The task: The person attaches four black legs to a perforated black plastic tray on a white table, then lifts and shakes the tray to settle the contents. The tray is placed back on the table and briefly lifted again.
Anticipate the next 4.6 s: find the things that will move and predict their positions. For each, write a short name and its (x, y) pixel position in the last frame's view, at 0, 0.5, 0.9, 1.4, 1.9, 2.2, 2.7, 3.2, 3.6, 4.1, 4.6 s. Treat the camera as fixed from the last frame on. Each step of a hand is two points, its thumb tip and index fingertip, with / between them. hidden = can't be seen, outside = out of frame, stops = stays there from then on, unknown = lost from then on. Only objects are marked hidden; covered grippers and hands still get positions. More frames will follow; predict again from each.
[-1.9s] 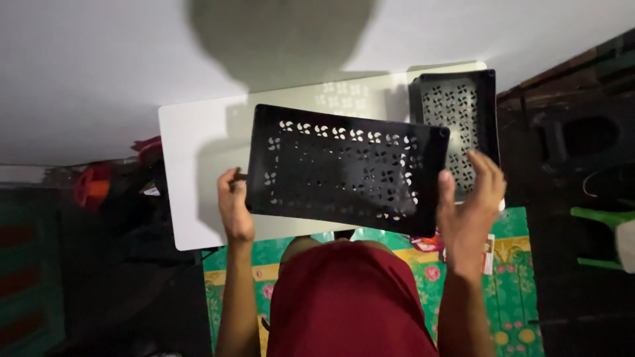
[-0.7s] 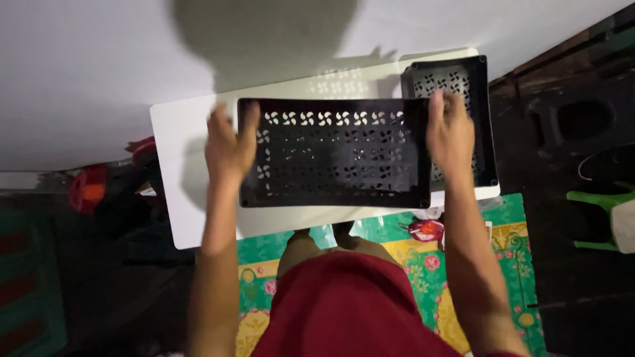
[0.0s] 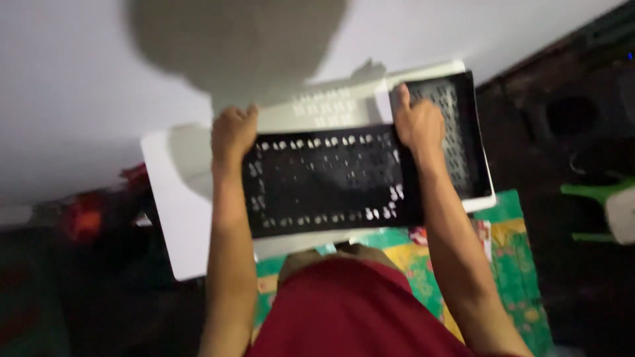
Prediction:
black perforated plastic tray rack with legs: (329, 180) (324, 173) (321, 182) (323, 172) (324, 180) (324, 171) (317, 177) (324, 158) (334, 163) (340, 176) (341, 184)
left hand: (254, 104)/(243, 120) (245, 170)/(215, 162) (263, 200)/(238, 195) (244, 185)/(240, 184) (266, 197)/(246, 194) (248, 163)/(209, 153) (249, 108)/(237, 131) (272, 144)/(244, 135) (284, 162)/(235, 157) (347, 225)/(306, 203) (335, 232)/(298, 213)
right hand: (400, 85)/(408, 107) (416, 151)/(424, 144) (403, 178)/(420, 175) (415, 168)/(414, 170) (408, 174)/(418, 175) (419, 127)/(432, 122) (383, 87)/(400, 113) (399, 83)/(401, 110) (427, 136)/(420, 151) (405, 194)/(404, 187) (386, 217)/(398, 203)

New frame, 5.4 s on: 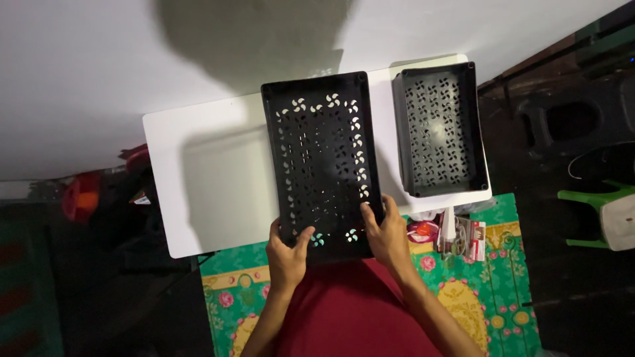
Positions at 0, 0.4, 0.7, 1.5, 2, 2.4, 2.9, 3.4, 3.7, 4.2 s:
black perforated plastic tray rack with legs: (320, 169) (324, 169) (314, 175) (265, 166) (245, 199) (241, 203) (242, 204) (233, 196) (245, 198) (230, 182)
left hand: (310, 227)/(292, 217) (276, 211)/(263, 194) (263, 192)/(228, 185) (195, 174)/(157, 171) (160, 211)/(158, 213) (143, 213)/(160, 222) (141, 211)/(165, 227) (138, 136)/(128, 119) (157, 110)/(155, 128) (154, 78)/(138, 76)
right hand: (364, 205)/(376, 198) (363, 193)/(392, 170) (380, 105)/(387, 102) (359, 148)/(360, 151) (315, 194)/(322, 188) (312, 198)/(326, 189) (309, 198)/(340, 181) (307, 128)/(332, 109) (298, 108)/(315, 104) (296, 144)/(298, 148)

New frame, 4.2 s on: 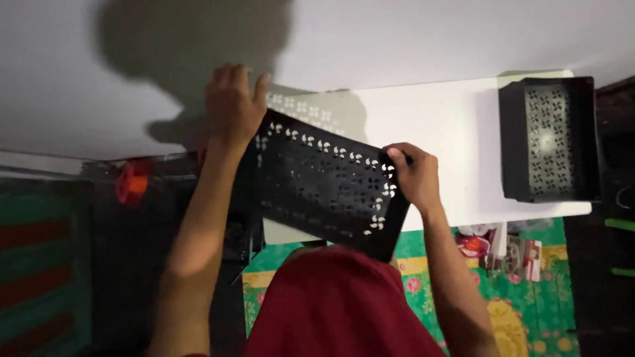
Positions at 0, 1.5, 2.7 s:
black perforated plastic tray rack with legs: (322, 178) (322, 165) (326, 167)
left hand: (265, 73)/(248, 70) (253, 113)/(247, 129) (231, 118)/(230, 126)
right hand: (390, 145)/(388, 148) (216, 257)/(225, 247) (213, 251)/(217, 243)

